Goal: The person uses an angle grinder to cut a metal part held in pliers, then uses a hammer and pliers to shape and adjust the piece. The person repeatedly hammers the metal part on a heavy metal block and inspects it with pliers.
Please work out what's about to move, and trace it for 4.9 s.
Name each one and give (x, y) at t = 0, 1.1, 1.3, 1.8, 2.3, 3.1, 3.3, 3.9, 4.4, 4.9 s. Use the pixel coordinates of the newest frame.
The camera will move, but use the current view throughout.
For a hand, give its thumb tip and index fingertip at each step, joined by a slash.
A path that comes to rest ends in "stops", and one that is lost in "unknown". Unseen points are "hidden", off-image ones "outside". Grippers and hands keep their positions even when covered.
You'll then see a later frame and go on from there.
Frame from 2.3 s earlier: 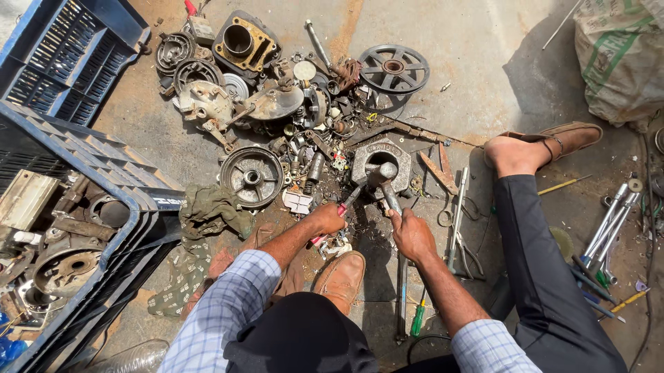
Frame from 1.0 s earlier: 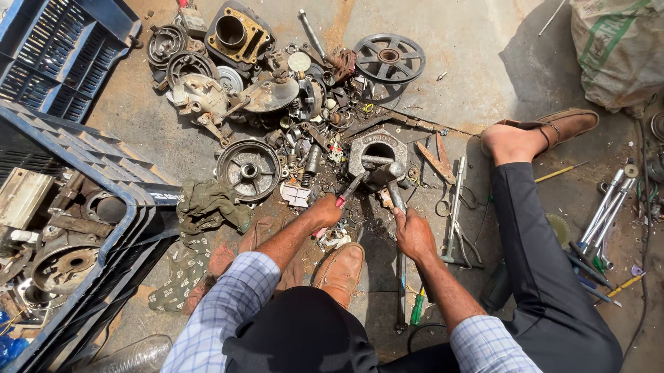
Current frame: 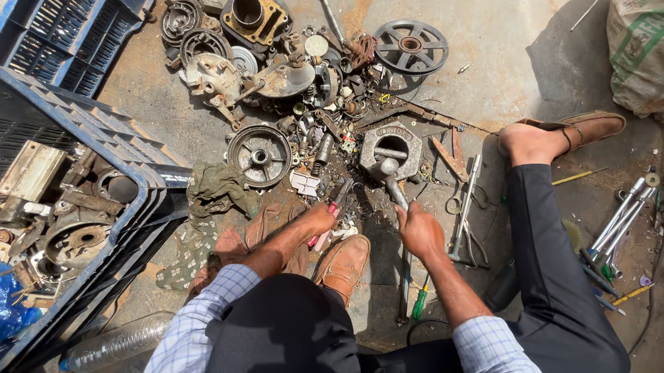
steel hammer: (397, 195) (405, 271) stops
red-handled pliers: (333, 209) (316, 202) (316, 201) (342, 204) (391, 232) (417, 234) (416, 232) (375, 221) (366, 225) (364, 224)
small dark metal part: hidden hidden hidden (388, 181) (455, 221) (469, 215) (463, 209) (422, 197) (407, 197) (402, 196)
left hand: (337, 220)/(336, 218) (322, 219)/(327, 209) (321, 219)/(326, 205) (333, 230)/(334, 200) (375, 259)/(400, 219) (399, 260)/(430, 217) (395, 257)/(428, 215) (356, 239)/(383, 197) (347, 242)/(373, 202) (345, 242)/(365, 205)
right hand: (396, 203)/(412, 214) (371, 194)/(368, 183) (350, 177)/(345, 169) (389, 191)/(389, 178) (454, 231)/(469, 215) (484, 219)/(475, 207) (478, 218)/(470, 205) (425, 204)/(425, 188) (416, 206)/(414, 190) (410, 205)/(410, 191)

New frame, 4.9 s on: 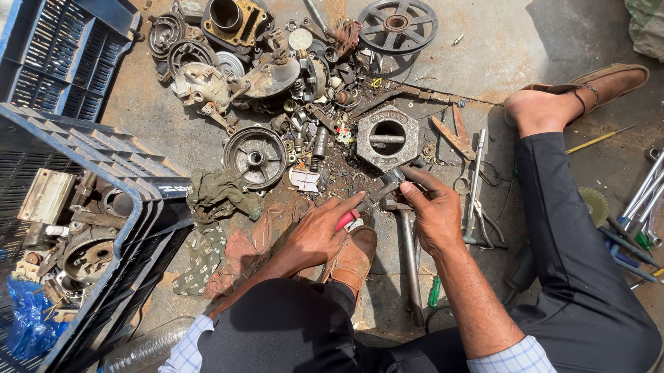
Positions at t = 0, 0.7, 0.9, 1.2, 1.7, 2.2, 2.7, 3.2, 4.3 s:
steel hammer: (409, 255) (409, 255) (409, 255) (409, 255) (409, 255) (409, 255) (409, 255) (410, 255) (410, 152)
red-handled pliers: (357, 211) (357, 213) (360, 216) (362, 221) (365, 222) (365, 223) (369, 226) (343, 194) (342, 184)
small dark metal part: (393, 178) (388, 176) (388, 174) (388, 177) (393, 178) (391, 177) (388, 179) (363, 160) (361, 152)
left hand: (340, 231)/(357, 192) (339, 235)/(356, 197) (346, 242)/(357, 213) (351, 249)/(363, 236) (356, 256)/(375, 237) (360, 255)/(378, 234) (379, 255)/(381, 242) (349, 209)/(346, 202) (349, 197)/(345, 194)
right hand: (401, 186)/(401, 171) (397, 184)/(397, 172) (397, 183)/(397, 171) (397, 185)/(398, 173) (405, 180)/(399, 169) (404, 178)/(398, 170) (400, 183)/(395, 174) (401, 251)/(423, 251) (400, 190)/(407, 183)

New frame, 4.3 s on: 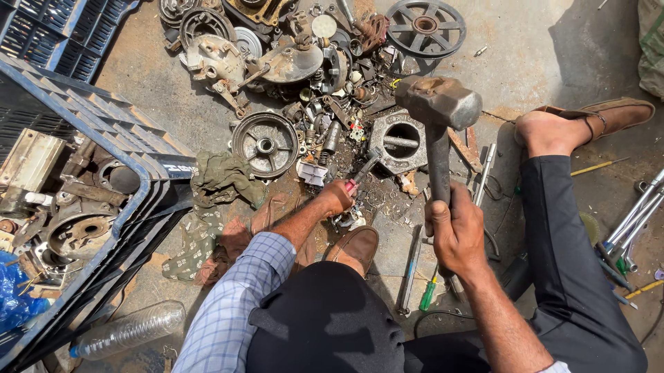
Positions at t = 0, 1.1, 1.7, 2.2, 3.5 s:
steel hammer: (440, 166) (428, 166) (435, 163) (419, 171) (399, 259)
red-handled pliers: (352, 184) (353, 185) (352, 183) (347, 190) (290, 220)
left hand: (358, 198)/(353, 195) (346, 207)/(346, 204) (351, 197)/(346, 198) (346, 205)/(343, 208) (293, 237)/(297, 216)
right hand: (429, 203)/(433, 196) (431, 192)/(432, 197) (438, 190)/(443, 200) (425, 193)/(426, 209) (385, 228)/(394, 222)

